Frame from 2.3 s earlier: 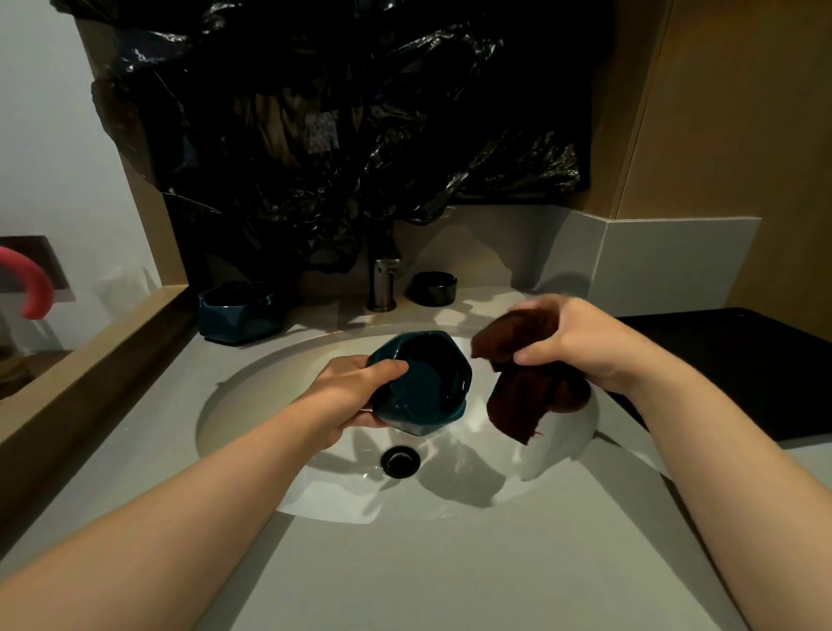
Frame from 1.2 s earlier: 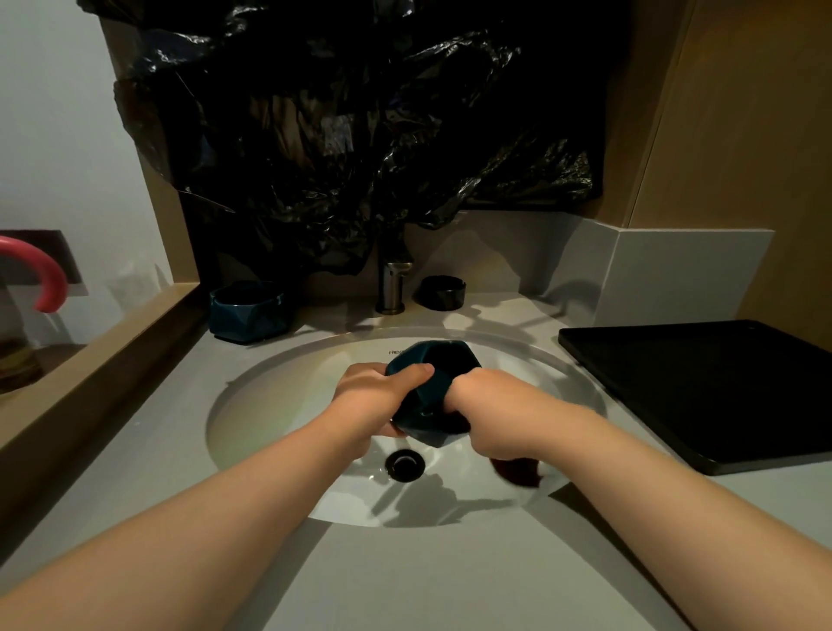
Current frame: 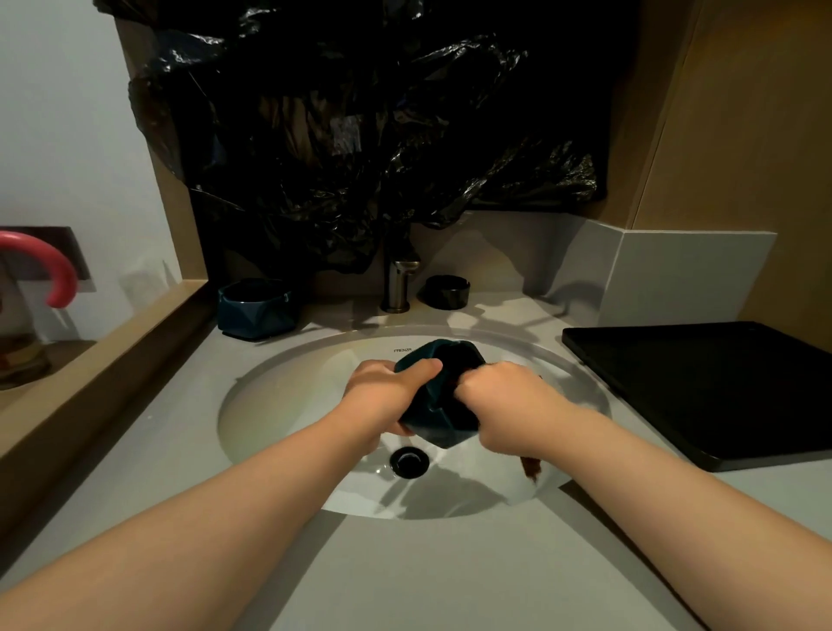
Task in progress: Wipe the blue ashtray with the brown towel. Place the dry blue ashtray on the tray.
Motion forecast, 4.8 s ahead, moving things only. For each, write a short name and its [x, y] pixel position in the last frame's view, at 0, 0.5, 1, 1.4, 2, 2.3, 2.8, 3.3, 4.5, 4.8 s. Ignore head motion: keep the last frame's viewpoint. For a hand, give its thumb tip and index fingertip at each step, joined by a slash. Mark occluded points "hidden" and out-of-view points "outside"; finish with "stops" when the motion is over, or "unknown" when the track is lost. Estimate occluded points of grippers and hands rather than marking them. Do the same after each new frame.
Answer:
blue faceted ashtray: [439, 393] [433, 387] [441, 391] [461, 367] [534, 377] [576, 350] [657, 324] [644, 338] [663, 340] [663, 340]
brown towel: [530, 466] [463, 460] [510, 462] [559, 407] [673, 502] [696, 510] [696, 510] [696, 510] [696, 510] hidden
left hand: [439, 361]/[425, 387] [435, 356]/[420, 379] [440, 359]/[424, 385] [455, 341]/[434, 359] [532, 353]/[505, 368] [568, 320]/[556, 338] [601, 326]/[584, 322] [627, 373]/[603, 347] [447, 358]/[439, 344] [347, 338]/[350, 336]
right hand: [481, 411]/[467, 412] [465, 411]/[426, 406] [486, 411]/[455, 411] [572, 354]/[529, 329] [672, 482]/[638, 428] [656, 330]/[626, 340] [706, 311]/[713, 322] [677, 324]/[684, 333] [555, 305]/[575, 307] [424, 301]/[433, 309]

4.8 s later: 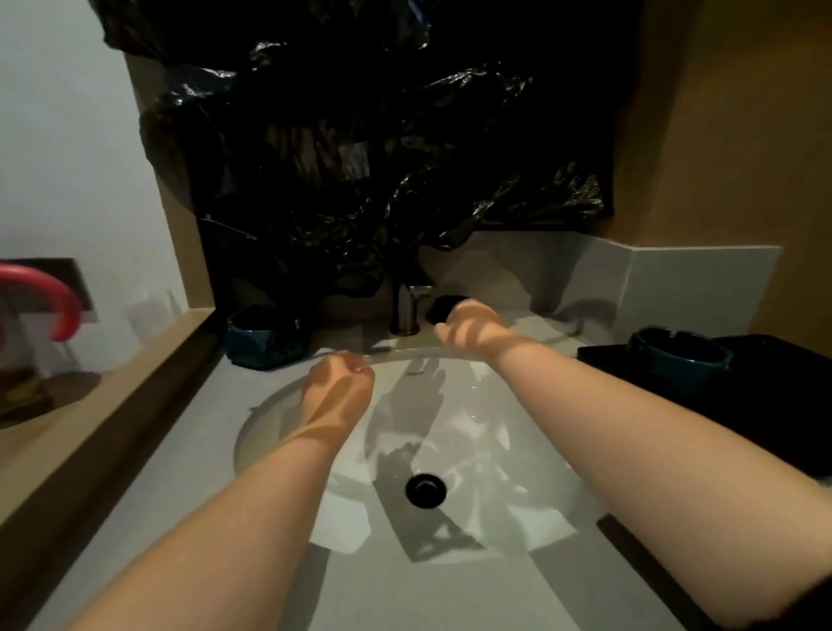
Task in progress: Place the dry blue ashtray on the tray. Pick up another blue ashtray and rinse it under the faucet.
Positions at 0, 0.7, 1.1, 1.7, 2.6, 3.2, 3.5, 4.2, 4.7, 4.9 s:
blue faceted ashtray: [265, 337] [275, 335] [284, 338] [355, 367] [422, 371] [421, 370] [419, 368] [424, 365] stops
faucet lever: [408, 256] [408, 256] [408, 256] [408, 256] [421, 247] [420, 240] [411, 241] [411, 241] [416, 237] [415, 235]
left hand: [360, 364]/[362, 362] [235, 328]/[211, 324] [250, 329]/[228, 332] [330, 347]/[330, 359] [401, 358]/[399, 358] [400, 357]/[400, 360] [398, 363]/[399, 361] [404, 354]/[408, 358] [400, 354]/[401, 357] [399, 353]/[399, 356]
right hand: [438, 325]/[445, 332] [294, 305]/[306, 318] [299, 321]/[317, 324] [375, 350]/[386, 343] [440, 238]/[441, 237] [439, 228]/[439, 228] [468, 238]/[465, 239] [458, 250]/[472, 234] [438, 226]/[433, 231] [437, 224]/[430, 230]

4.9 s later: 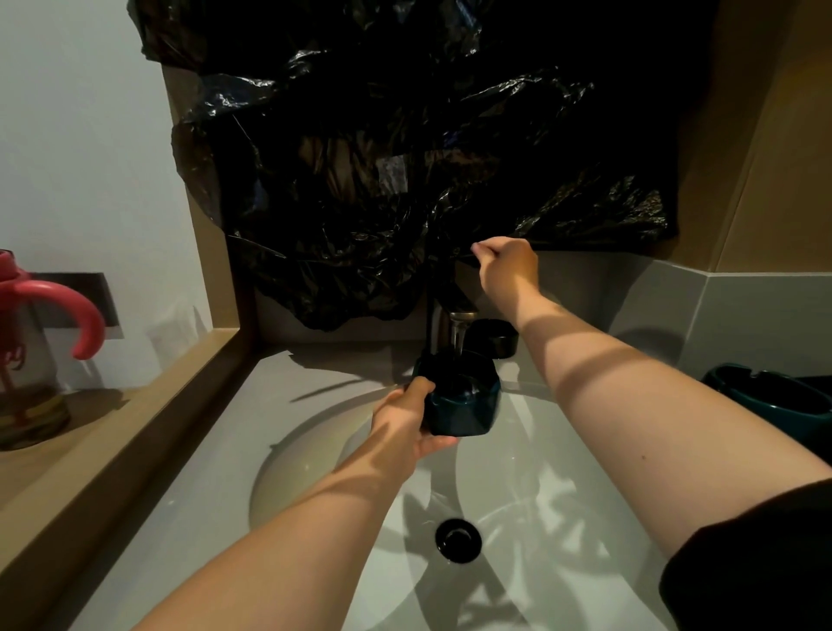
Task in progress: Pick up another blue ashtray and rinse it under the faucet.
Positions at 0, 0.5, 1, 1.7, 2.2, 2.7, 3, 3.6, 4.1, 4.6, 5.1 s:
blue faceted ashtray: [459, 394] [455, 394] [469, 417] [468, 422] [474, 422] [466, 416] [455, 414] [450, 423] [448, 423] [452, 419] [472, 419]
left hand: [435, 385]/[434, 388] [427, 383]/[433, 389] [455, 420]/[456, 429] [438, 399]/[455, 422] [435, 403]/[446, 430] [443, 387]/[447, 407] [440, 391]/[425, 399] [444, 389]/[428, 403] [449, 387]/[430, 405] [440, 386]/[421, 403] [428, 394]/[429, 426]
right hand: [479, 243]/[470, 250] [472, 360]/[473, 396] [476, 380]/[491, 406] [473, 390]/[489, 405] [484, 389]/[495, 408] [492, 402]/[488, 416] [502, 372]/[489, 376] [494, 449]/[464, 463] [478, 460]/[471, 476] [480, 459]/[467, 457] [489, 390]/[475, 395]

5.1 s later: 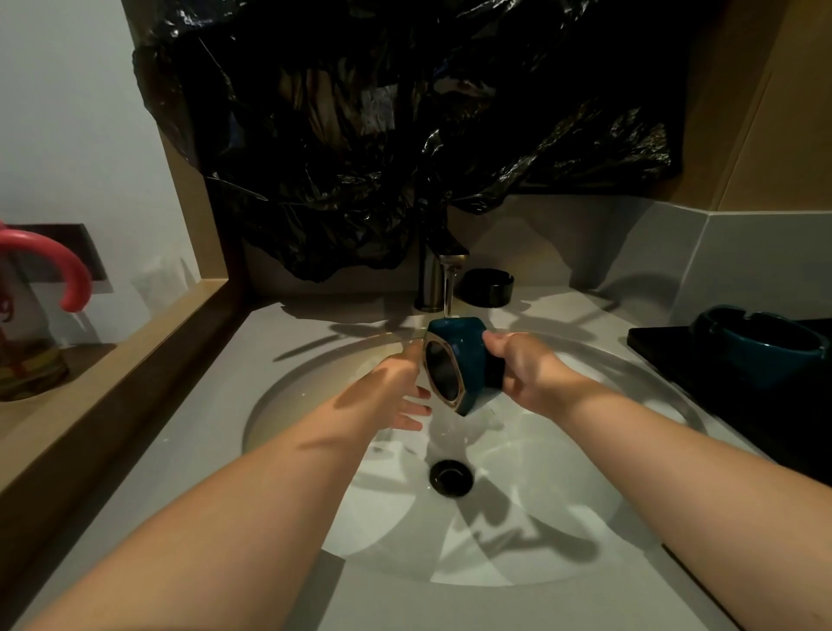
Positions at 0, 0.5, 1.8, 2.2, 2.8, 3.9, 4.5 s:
blue faceted ashtray: [463, 364] [455, 355] [463, 374] [453, 365] [461, 355] [441, 354] [451, 341]
left hand: [420, 341]/[421, 373] [429, 327]/[435, 357] [447, 344]/[448, 364] [434, 334]/[432, 356] [444, 325]/[452, 321] [421, 307]/[417, 340] [416, 314]/[435, 342]
right hand: [480, 336]/[466, 341] [490, 336]/[462, 341] [467, 324]/[458, 354] [463, 328]/[453, 324] [469, 305]/[454, 305] [447, 311]/[445, 294] [469, 302]/[456, 321]

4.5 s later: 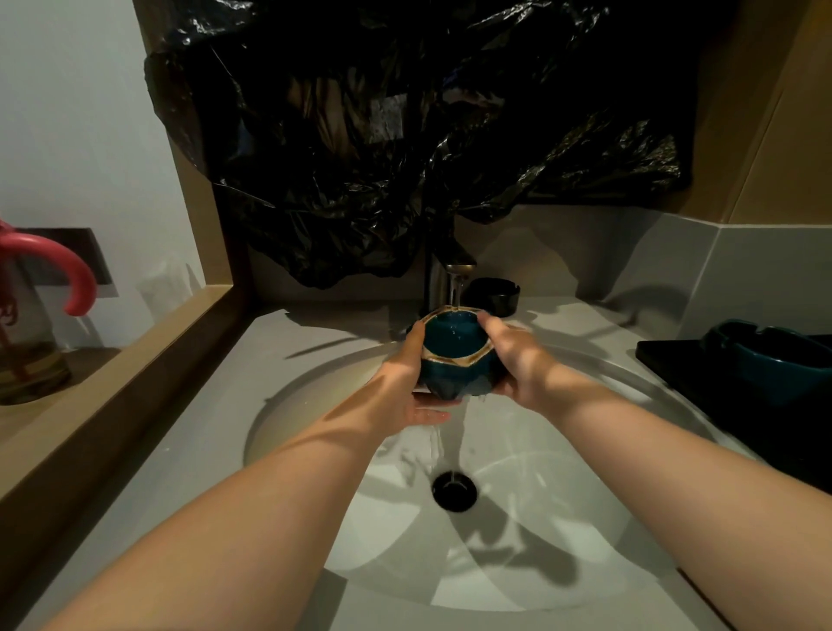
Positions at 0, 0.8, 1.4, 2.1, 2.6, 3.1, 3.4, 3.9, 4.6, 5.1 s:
blue faceted ashtray: [456, 351] [446, 364] [451, 371] [449, 370] [466, 374] [464, 365] [460, 397] [469, 377] [470, 365] [468, 361]
left hand: [422, 324]/[440, 352] [413, 330]/[434, 373] [427, 360]/[431, 372] [428, 354]/[456, 387] [445, 391]/[449, 365] [418, 329]/[438, 340] [445, 373]/[442, 394] [440, 344]/[440, 368] [453, 364]/[449, 357] [463, 372]/[445, 331]
right hand: [476, 312]/[462, 331] [453, 384]/[446, 330] [480, 375]/[476, 320] [485, 357]/[467, 349] [471, 347]/[472, 351] [487, 365]/[470, 349] [470, 363]/[467, 381] [485, 370]/[471, 370] [485, 317]/[485, 294] [508, 273]/[488, 206]

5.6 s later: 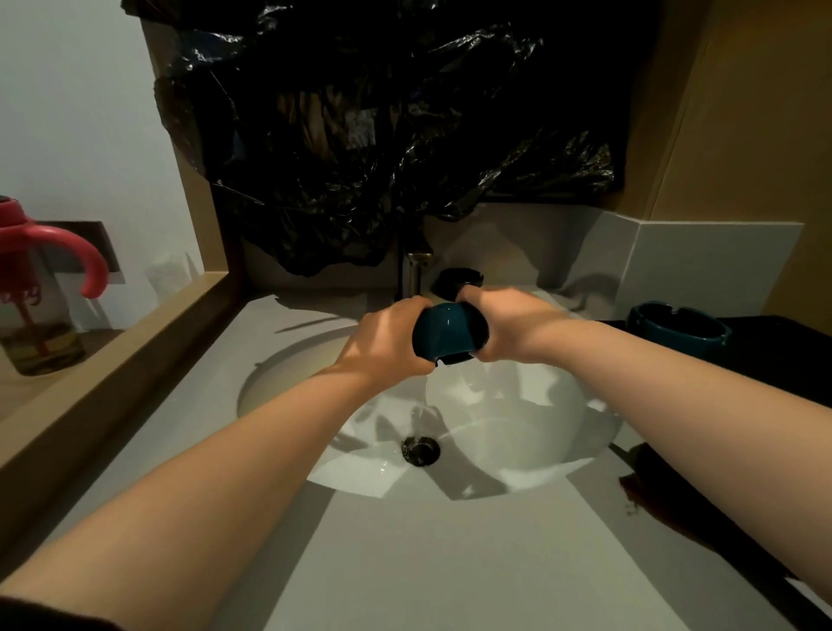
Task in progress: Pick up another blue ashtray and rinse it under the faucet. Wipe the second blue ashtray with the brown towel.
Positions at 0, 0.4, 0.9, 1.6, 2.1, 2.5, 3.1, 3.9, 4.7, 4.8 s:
blue faceted ashtray: [450, 333] [466, 347] [450, 361] [452, 372] [438, 362] [438, 365] [456, 381] [431, 374] [428, 361] [428, 362]
brown towel: [689, 505] [689, 505] [689, 505] [690, 488] [535, 418] [501, 416] [546, 424] [446, 375] [472, 366] [472, 366]
left hand: [435, 357]/[434, 309] [446, 374]/[453, 313] [450, 367]/[433, 354] [449, 363]/[432, 373] [426, 342]/[413, 351] [445, 342]/[425, 363] [441, 406]/[446, 340] [420, 385]/[429, 341] [424, 381]/[415, 331] [428, 381]/[417, 327]
right hand: [469, 350]/[456, 311] [497, 364]/[476, 317] [489, 349]/[490, 287] [649, 494]/[669, 458] [525, 418]/[492, 327] [481, 412]/[458, 388] [525, 422]/[495, 408] [439, 371]/[430, 349] [458, 345]/[446, 330] [457, 351]/[445, 336]

